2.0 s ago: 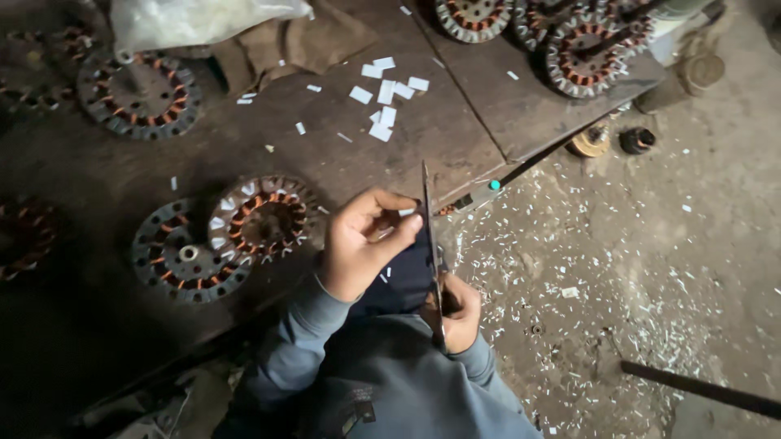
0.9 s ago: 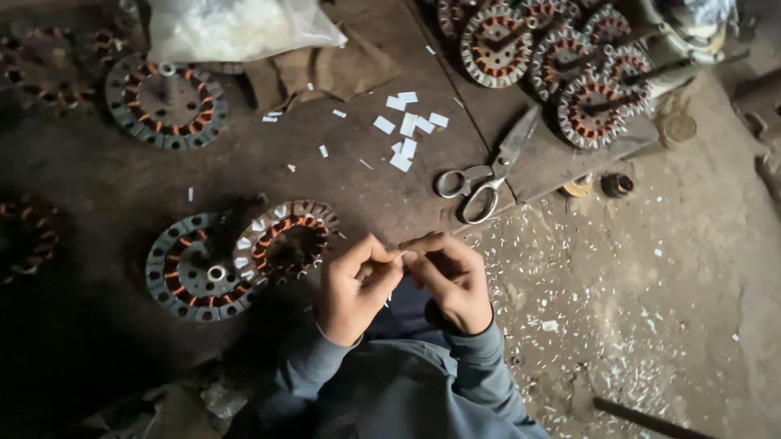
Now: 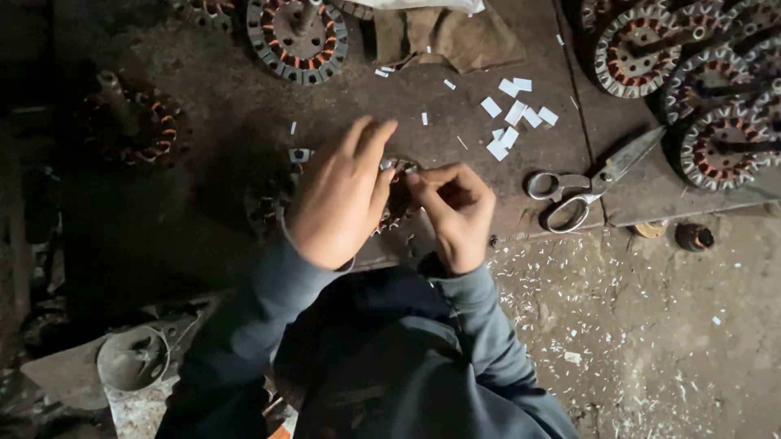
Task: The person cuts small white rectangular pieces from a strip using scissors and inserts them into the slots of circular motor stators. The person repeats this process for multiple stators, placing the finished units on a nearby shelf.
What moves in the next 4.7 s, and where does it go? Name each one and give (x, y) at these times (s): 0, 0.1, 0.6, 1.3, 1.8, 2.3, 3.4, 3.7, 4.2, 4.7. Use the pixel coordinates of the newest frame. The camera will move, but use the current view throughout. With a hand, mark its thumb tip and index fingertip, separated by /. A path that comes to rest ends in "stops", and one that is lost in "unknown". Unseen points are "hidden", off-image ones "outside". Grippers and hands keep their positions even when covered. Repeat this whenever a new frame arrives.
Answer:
large metal scissors: (594, 185) (594, 185) (594, 185) (594, 185) (594, 185) (593, 190) (540, 277) (497, 281) (496, 278) (611, 208)
copper-wound stator with white slot inserts: (390, 198) (395, 195) (399, 198) (412, 210) (411, 201) stops
small white insulation piece: (497, 150) (497, 150) (497, 150) (497, 150) (497, 150) (485, 181) (491, 221) (498, 229) (490, 230) (499, 230)
left hand: (389, 171)/(392, 129) (397, 177)/(403, 142) (415, 187)/(427, 147) (435, 181)/(426, 163) (468, 206)/(473, 167) (520, 242)/(525, 195) (510, 232)/(515, 219) (514, 244)/(522, 225) (514, 242)/(516, 231) (526, 242)/(528, 231)
right hand: (417, 181)/(422, 184) (417, 177)/(422, 179) (429, 183)/(441, 166) (440, 183)/(452, 172) (558, 201)/(575, 196) (561, 219)/(604, 216) (505, 294)/(510, 289) (487, 319)/(499, 294) (489, 305)/(500, 310) (584, 231)/(583, 233)

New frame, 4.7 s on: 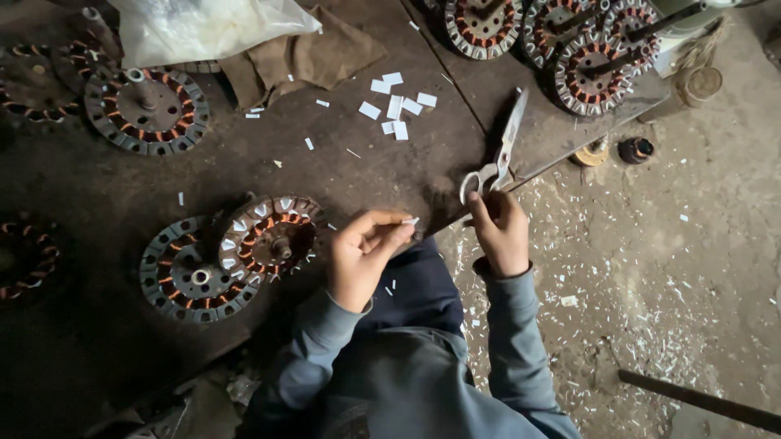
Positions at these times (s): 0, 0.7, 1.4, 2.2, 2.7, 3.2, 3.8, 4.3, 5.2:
large metal scissors: (500, 162) (475, 162) (475, 162) (475, 162) (475, 162) (475, 162) (470, 147) (483, 196) (436, 230)
copper-wound stator with white slot inserts: (272, 239) (272, 239) (272, 239) (268, 231) (284, 235) (270, 242) (245, 231) stops
small white insulation piece: (411, 222) (380, 244) (301, 235) hidden hidden hidden hidden hidden hidden
small white insulation piece: (388, 127) (388, 127) (388, 127) (388, 127) (388, 127) (388, 127) hidden hidden (438, 182)
left hand: (405, 231)/(405, 220) (377, 254)/(374, 257) (274, 242)/(266, 233) (270, 217)/(262, 184) (292, 177)/(284, 155) (288, 172)/(281, 161) (402, 148)/(398, 119) (409, 140)/(404, 128) (425, 191)/(429, 179)
right hand: (472, 195)/(477, 196) (394, 249)/(388, 239) (322, 244)/(317, 237) (285, 218)/(286, 195) (274, 225)/(274, 217) (393, 209)/(405, 197) (442, 191)/(469, 164) (462, 230)/(476, 227) (418, 276)/(431, 267)

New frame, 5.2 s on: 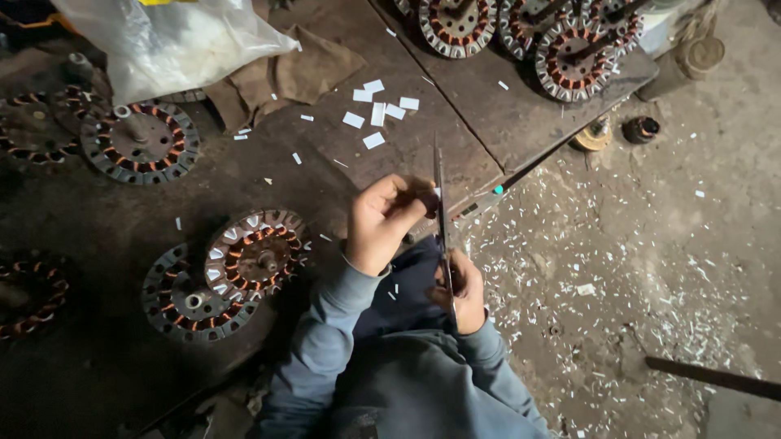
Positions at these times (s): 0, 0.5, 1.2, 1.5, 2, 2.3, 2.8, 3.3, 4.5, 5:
large metal scissors: (443, 238) (462, 233) (450, 156) (450, 156) (450, 156) (450, 156) (450, 156) (450, 156) (469, 161) (473, 197)
copper-wound stator with white slot inserts: (257, 255) (257, 255) (257, 255) (257, 255) (257, 255) (253, 271) (253, 265) (252, 269) (265, 260) (265, 260)
small white insulation piece: (436, 191) (428, 205) (381, 243) (361, 270) (268, 271) (246, 234) hidden hidden hidden hidden
small white insulation piece: (373, 140) (373, 140) (373, 140) (373, 140) (373, 140) (373, 140) (373, 140) (373, 140) hidden (409, 242)
left hand: (424, 203)/(426, 190) (431, 211)/(430, 200) (376, 252)/(379, 244) (365, 278)/(358, 287) (258, 281)/(245, 275) (262, 253)/(244, 217) (264, 234)/(243, 218) (242, 239)/(229, 241) (415, 187)/(385, 156) (397, 247)/(397, 242)
right hand: (429, 287)/(441, 276) (442, 259)/(450, 252) (394, 251)/(390, 240) (372, 269)/(369, 264) (299, 276)/(293, 264) (269, 233)/(271, 233) (245, 221)/(248, 214) (247, 235)/(241, 216) (429, 200)/(461, 182) (455, 243)/(480, 223)

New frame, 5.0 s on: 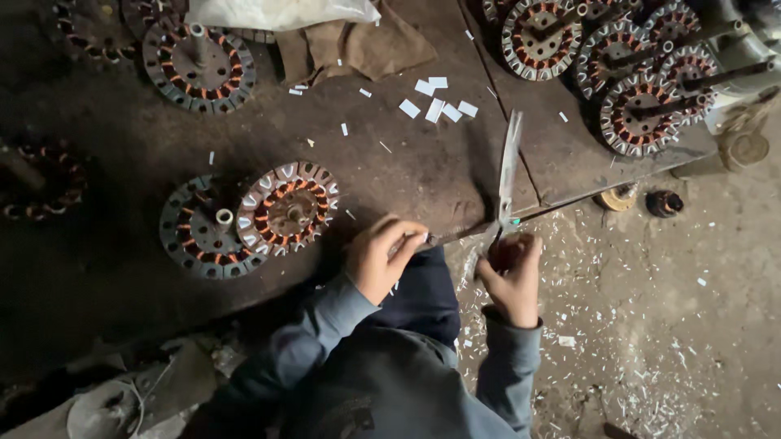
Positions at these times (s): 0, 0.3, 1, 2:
large metal scissors: (503, 213) (480, 244) (445, 268) (525, 169)
small white insulation piece: (426, 237) (437, 209) (440, 223) (433, 212)
left hand: (418, 237)/(419, 232) (440, 216)/(442, 203) (438, 221)/(439, 211) (432, 216)/(435, 205)
right hand: (474, 252)/(504, 240) (470, 281)/(459, 283) (436, 290)/(441, 290) (493, 194)/(511, 186)

